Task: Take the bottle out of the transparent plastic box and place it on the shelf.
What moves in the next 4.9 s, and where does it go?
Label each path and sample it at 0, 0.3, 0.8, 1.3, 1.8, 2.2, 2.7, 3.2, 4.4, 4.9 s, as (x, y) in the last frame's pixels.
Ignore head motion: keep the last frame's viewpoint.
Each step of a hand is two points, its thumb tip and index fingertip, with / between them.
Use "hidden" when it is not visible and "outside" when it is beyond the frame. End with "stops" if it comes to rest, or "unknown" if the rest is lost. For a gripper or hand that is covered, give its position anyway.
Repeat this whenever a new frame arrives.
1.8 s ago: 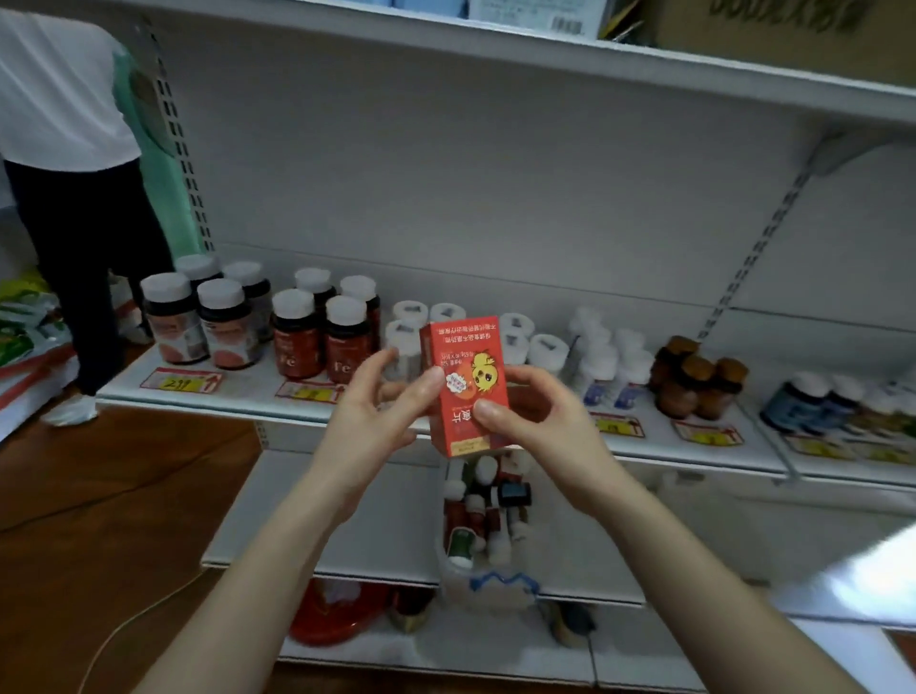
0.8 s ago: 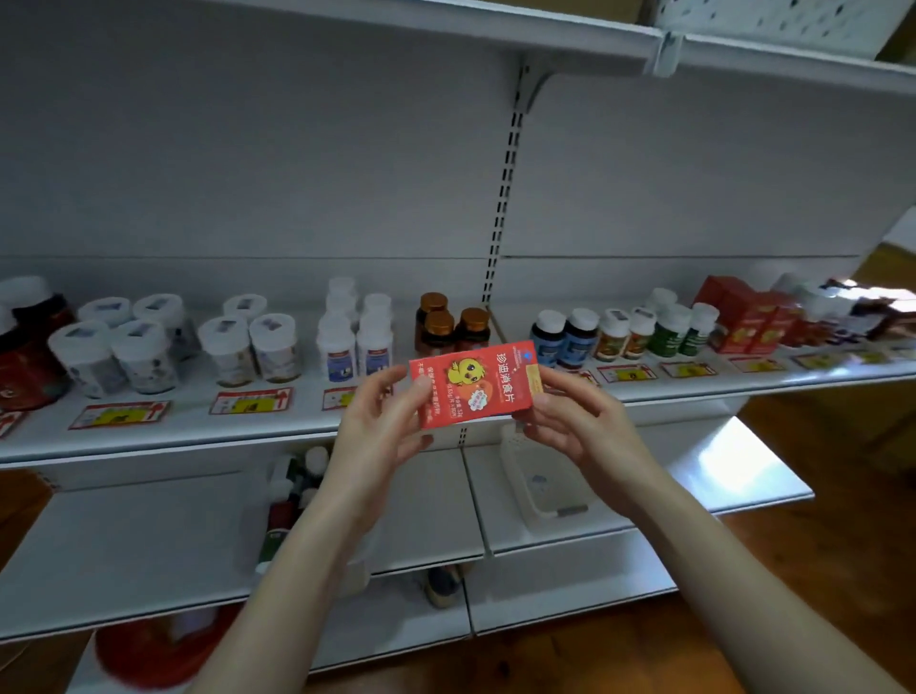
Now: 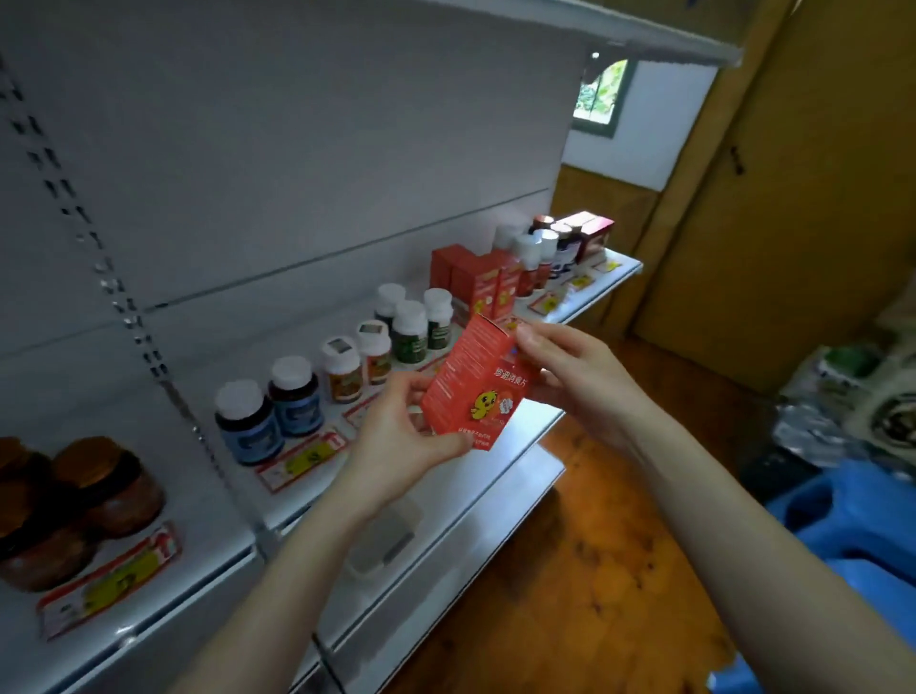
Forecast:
red carton with yellow cartoon: (478, 384) (597, 345) (623, 280) (569, 205) (535, 188) (520, 220) (504, 233) (501, 239) (529, 237) hidden
left hand: (473, 438)/(444, 388) (586, 386)/(568, 354) (619, 323)/(580, 307) (541, 319)/(518, 318) (523, 340)/(493, 332) (518, 335)/(484, 338) (517, 337)/(483, 339) (515, 339)/(483, 340) (522, 381)/(480, 394) outside
right hand: (513, 326)/(500, 330) (627, 303)/(618, 304) (633, 258)/(624, 249) (566, 195)/(561, 178) (510, 184)/(501, 166) (494, 225)/(479, 209) (486, 249)/(466, 235) (486, 255)/(463, 244) (430, 289)/(404, 286) outside

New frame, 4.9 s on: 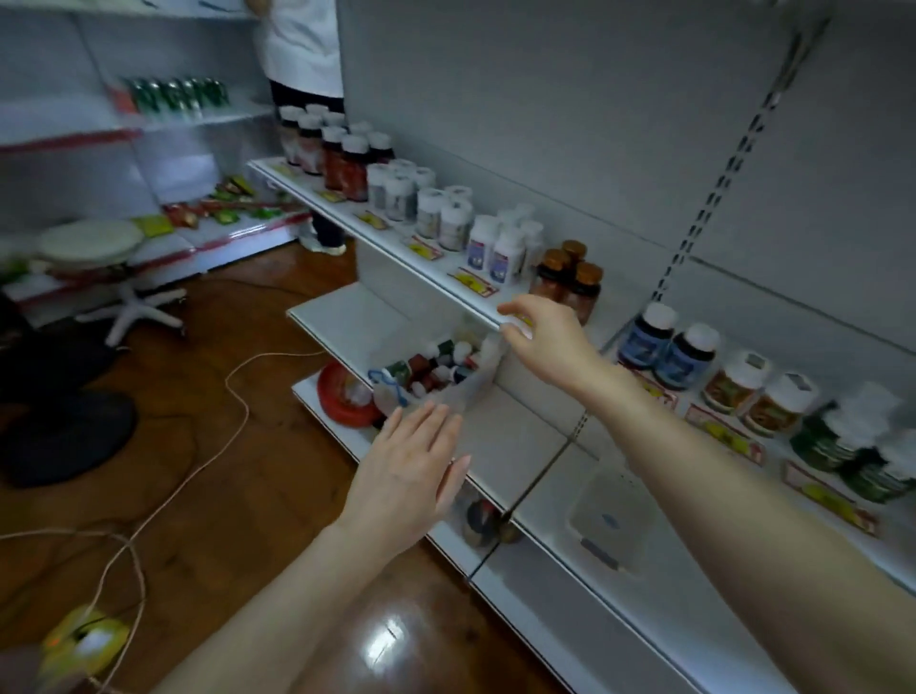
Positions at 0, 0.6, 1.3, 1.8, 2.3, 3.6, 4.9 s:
white bottle with green label: (394, 373) (394, 373) (394, 373) (393, 371) (414, 357) (480, 379) (441, 284)
white bottle with blue label: hidden hidden (470, 341) (470, 341) (470, 341) (488, 348) (371, 261)
left hand: (463, 455)/(451, 429) (339, 335)/(336, 354) (355, 357)/(355, 353) (377, 357)/(377, 349) (372, 346)/(378, 328) (493, 354)/(491, 339) (393, 266)/(392, 243)
right hand: (504, 319)/(497, 302) (385, 299)/(382, 286) (402, 372)/(407, 362) (391, 378)/(396, 354) (402, 354)/(417, 360) (473, 379)/(485, 378) (434, 285)/(468, 262)

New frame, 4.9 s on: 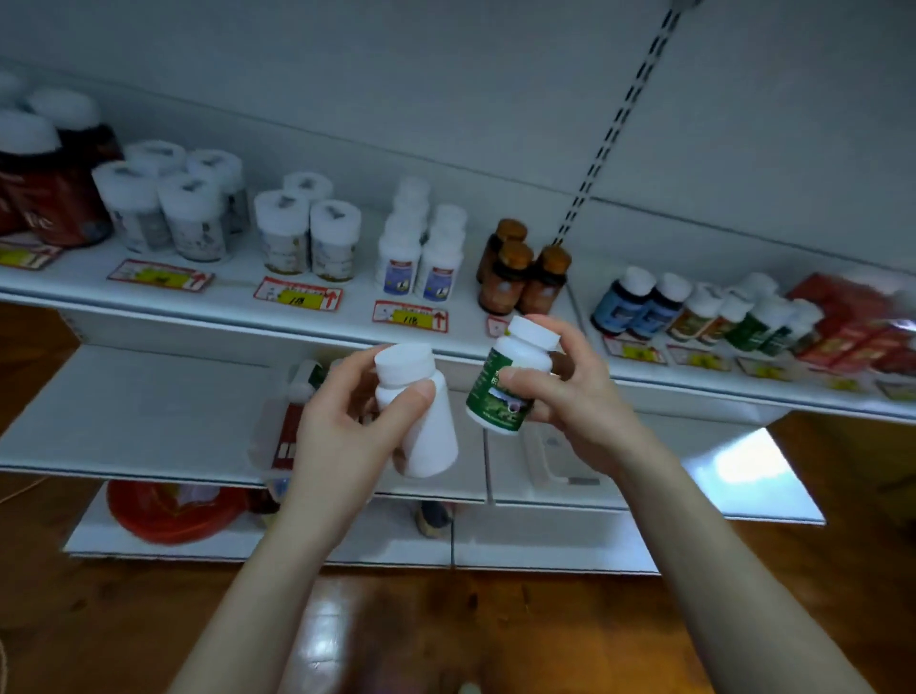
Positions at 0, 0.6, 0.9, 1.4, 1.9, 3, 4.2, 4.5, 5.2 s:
white bottle with green label: (510, 376) (872, 366) (912, 353) outside (850, 266) (793, 290) hidden hidden hidden
white bottle with blue label: (417, 409) (783, 386) (827, 359) (820, 306) (812, 274) (816, 270) (721, 264) (567, 210) (469, 174)
left hand: (425, 388)/(412, 353) (802, 365)/(771, 329) (824, 335)/(830, 306) (829, 282)/(832, 267) (837, 236)/(813, 223) (866, 247)/(792, 238) (739, 279)/(695, 270) (531, 294)/(452, 294) (428, 311)/(377, 311)
right hand: (492, 380)/(513, 324) (822, 339)/(821, 311) (885, 313)/(863, 295) outside (837, 253)/(832, 233) (789, 261)/(780, 247) (734, 216)/(731, 213) (575, 163)/(567, 157) (472, 134)/(473, 126)

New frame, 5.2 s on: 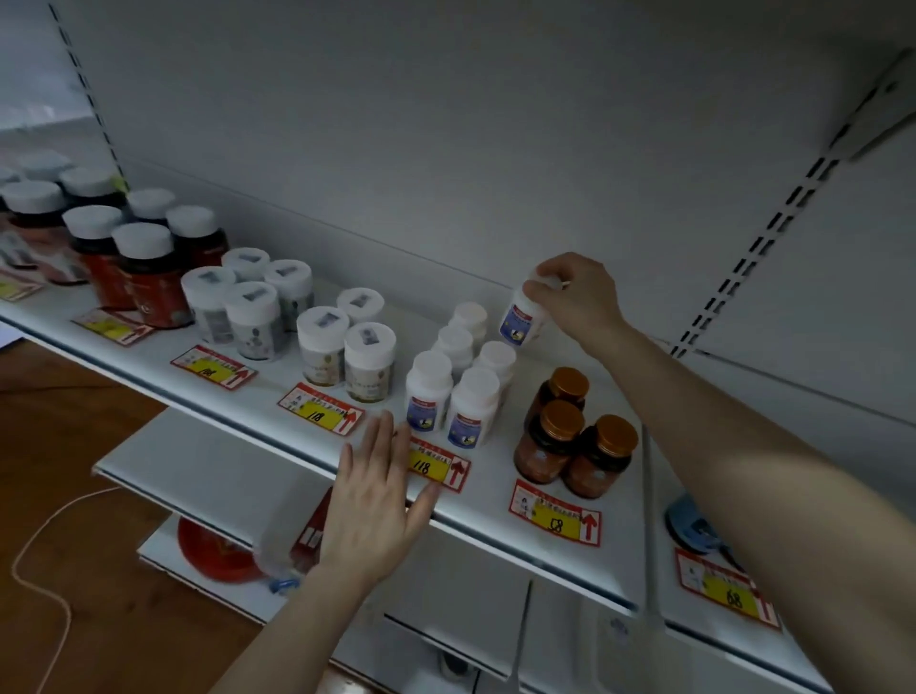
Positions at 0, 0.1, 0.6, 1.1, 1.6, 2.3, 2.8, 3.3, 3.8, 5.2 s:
white bottle with blue label: (525, 313) (509, 323) (501, 335) (491, 339) (480, 343) stops
white bottle with red label: hidden hidden hidden hidden (362, 532) (362, 532) (366, 528) (354, 535) (386, 580) (344, 633)
dark bottle with light blue label: hidden hidden hidden hidden (384, 503) (384, 503) (384, 503) (384, 503) (384, 503) (297, 513)
left hand: (434, 466)/(393, 442) (434, 467)/(397, 439) (429, 467)/(396, 427) (294, 533)/(318, 496) (215, 574)/(223, 546) (280, 537)/(286, 508) (280, 534)/(286, 508) (280, 536)/(289, 500) (349, 520)/(354, 496) (313, 530)/(303, 487)
right hand: (530, 276)/(538, 265) (516, 291)/(524, 279) (495, 308)/(509, 316) (395, 283)/(400, 282) (280, 511)/(289, 508) (338, 541)/(367, 538) (347, 548)/(369, 544) (355, 538)/(386, 529) (414, 587)/(424, 572) (382, 642)/(396, 620)

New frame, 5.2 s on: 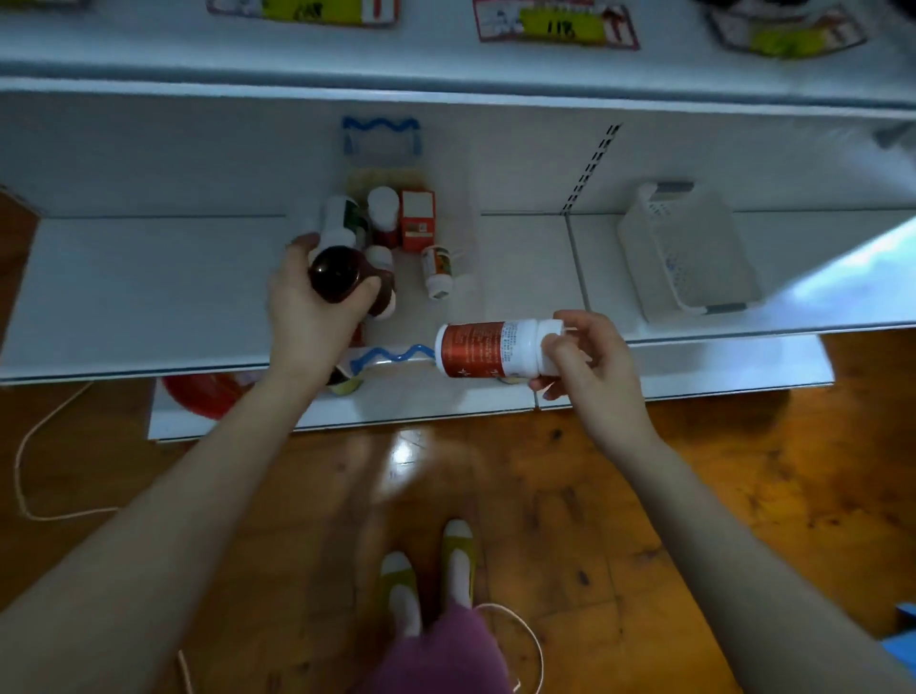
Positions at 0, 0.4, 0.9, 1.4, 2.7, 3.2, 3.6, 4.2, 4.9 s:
white bottle with red label: (498, 349) (571, 396) outside outside outside outside outside outside hidden
dark bottle with light blue label: (338, 269) (297, 367) (806, 186) hidden outside outside outside outside hidden
left hand: (377, 276)/(323, 236) (274, 320)/(217, 343) unknown
right hand: (548, 336)/(552, 309) (644, 345)/(635, 324) outside outside outside outside outside outside unknown

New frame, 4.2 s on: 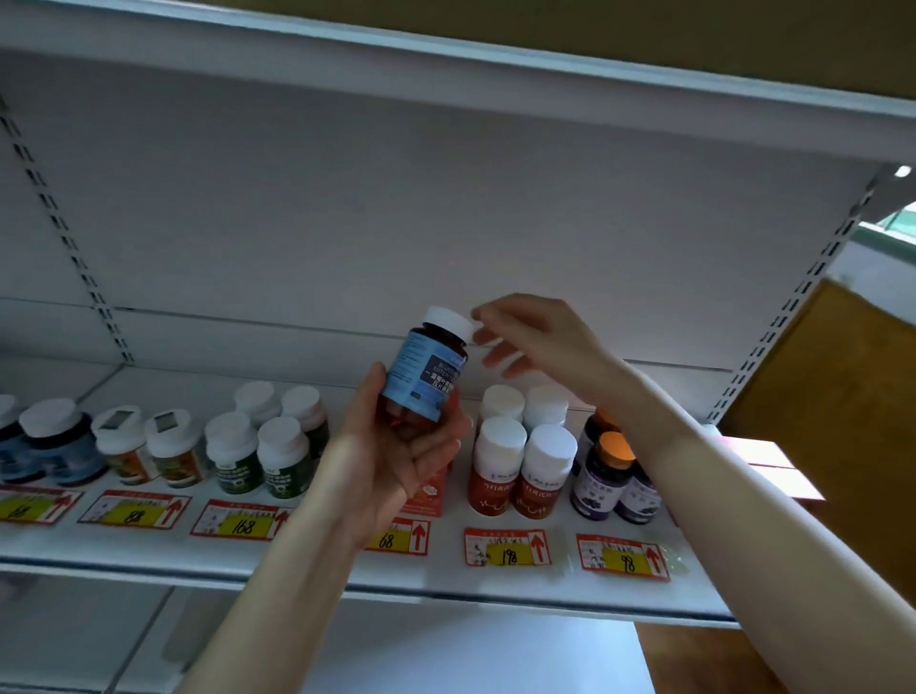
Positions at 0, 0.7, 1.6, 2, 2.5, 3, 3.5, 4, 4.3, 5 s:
dark bottle with light blue label: (426, 371) outside outside outside outside outside hidden hidden hidden hidden
left hand: (385, 364)/(441, 378) outside/(38, 424) outside outside outside outside outside outside outside outside
right hand: (479, 312)/(470, 320) (11, 336)/(38, 349) outside/(18, 307) (0, 375)/(37, 354) (6, 354)/(31, 358) outside outside outside outside outside

